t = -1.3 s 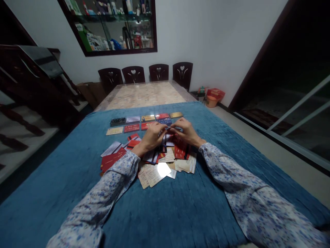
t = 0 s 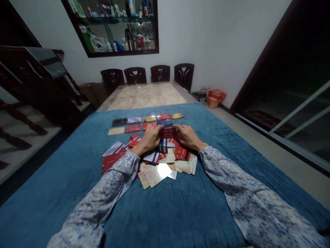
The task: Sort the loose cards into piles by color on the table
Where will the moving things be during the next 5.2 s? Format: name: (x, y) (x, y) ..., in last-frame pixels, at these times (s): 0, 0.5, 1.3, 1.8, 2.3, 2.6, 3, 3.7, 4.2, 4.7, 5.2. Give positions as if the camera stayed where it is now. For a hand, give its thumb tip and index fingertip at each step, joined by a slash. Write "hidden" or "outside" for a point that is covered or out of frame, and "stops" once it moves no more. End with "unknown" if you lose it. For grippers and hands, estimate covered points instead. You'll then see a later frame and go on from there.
red card with white lettering: (168, 133) (168, 132) (168, 133) (168, 134) (166, 136) (161, 136) (154, 136) (136, 132) (132, 130) stops
left hand: (158, 137)/(165, 130) (159, 138)/(163, 129) (161, 139)/(164, 128) (162, 139)/(162, 134) (159, 141)/(161, 133) (155, 141)/(157, 135) (147, 142)/(149, 136) (131, 139)/(134, 133) (128, 136)/(130, 130) stops
right hand: (175, 136)/(171, 129) (175, 136)/(170, 128) (174, 138)/(171, 128) (174, 139)/(171, 130) (172, 140)/(170, 133) (169, 141)/(166, 133) (161, 141)/(159, 133) (145, 138)/(146, 131) (142, 134)/(142, 129) stops

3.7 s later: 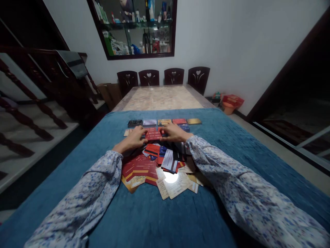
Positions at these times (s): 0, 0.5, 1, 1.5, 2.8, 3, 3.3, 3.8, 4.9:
left hand: (146, 140)/(148, 134) (143, 137)/(145, 131) (143, 136)/(145, 131) (143, 135)/(145, 131) (143, 136)/(144, 132) (143, 134)/(145, 130) (147, 133)/(149, 129) (157, 137)/(160, 132) (185, 146)/(187, 146)
right hand: (160, 141)/(160, 134) (156, 137)/(157, 131) (155, 135)/(156, 131) (155, 135)/(156, 131) (156, 134)/(157, 129) (159, 131)/(159, 128) (165, 128)/(165, 128) (177, 130)/(177, 131) (201, 141)/(198, 140)

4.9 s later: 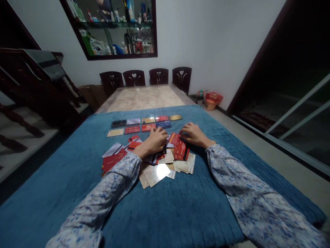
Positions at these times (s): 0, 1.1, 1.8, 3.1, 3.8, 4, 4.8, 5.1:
red card with white lettering: (176, 141) (174, 140) (171, 138) (171, 136) (170, 134) (170, 134) (172, 133) (171, 130)
left hand: (166, 141)/(168, 142) (164, 144)/(169, 145) (169, 143)/(165, 144) (168, 139)/(164, 144) (163, 133)/(165, 136) stops
right hand: (181, 136)/(179, 135) (179, 136)/(173, 135) (176, 137)/(172, 136) (176, 135)/(172, 136) (178, 131)/(173, 133) (177, 132)/(173, 133) (176, 134)/(174, 135) (176, 129)/(174, 130)

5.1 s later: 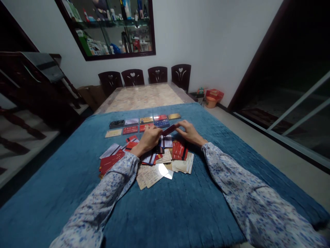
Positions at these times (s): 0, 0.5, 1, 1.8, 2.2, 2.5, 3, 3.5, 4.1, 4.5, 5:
left hand: (160, 133)/(163, 134) (161, 133)/(164, 132) (164, 132)/(167, 131) (158, 134)/(161, 134) (158, 135)/(161, 133) (157, 135)/(163, 130) (157, 137)/(162, 130) (158, 138)/(161, 129) stops
right hand: (174, 129)/(173, 129) (173, 128)/(171, 128) (170, 129)/(167, 129) (174, 131)/(172, 132) (174, 130)/(171, 131) (174, 130)/(171, 130) (175, 133)/(170, 128) (174, 137)/(169, 128) (174, 137)/(169, 127) (173, 138)/(169, 130) (172, 140)/(170, 131)

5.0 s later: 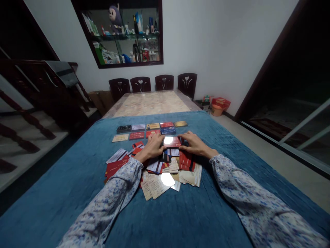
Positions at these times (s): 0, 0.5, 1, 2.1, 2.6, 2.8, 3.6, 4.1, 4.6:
red card with white lettering: (172, 142) (164, 141) (149, 140) (135, 136) stops
left hand: (164, 146)/(166, 142) (156, 146)/(159, 139) (142, 146)/(145, 141) (131, 142)/(134, 135) (132, 141)/(135, 135) (132, 141)/(135, 136) (132, 141)/(135, 138) (131, 140)/(134, 137) (137, 138)/(138, 137)
right hand: (178, 147)/(176, 138) (171, 147)/(168, 138) (157, 146)/(156, 139) (144, 141)/(144, 135) (144, 140)/(145, 136) (144, 140)/(145, 136) (145, 140)/(145, 136) (144, 139)/(145, 134) (152, 134)/(151, 134)

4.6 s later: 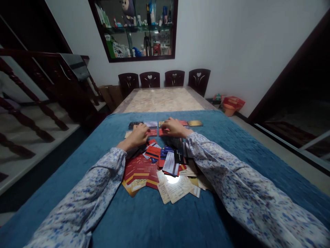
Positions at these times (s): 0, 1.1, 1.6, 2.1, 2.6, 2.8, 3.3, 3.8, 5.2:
lavender card with black stripe: hidden (189, 149) (189, 149) (189, 149) (188, 149) (188, 150) (186, 149) (185, 147) (186, 142)
left hand: (149, 135)/(150, 134) (173, 143)/(174, 145) (183, 150)/(184, 149) (180, 152)/(187, 152) (183, 152)/(187, 153) (188, 155)/(185, 153) (190, 157)/(181, 152) (187, 154)/(180, 154) (174, 141)/(179, 141)
right hand: (164, 132)/(163, 132) (193, 141)/(190, 143) (195, 144)/(193, 144) (191, 145)/(188, 144) (191, 147)/(187, 145) (191, 147)/(186, 145) (189, 148)/(185, 146) (191, 148)/(184, 145) (191, 141)/(189, 142)

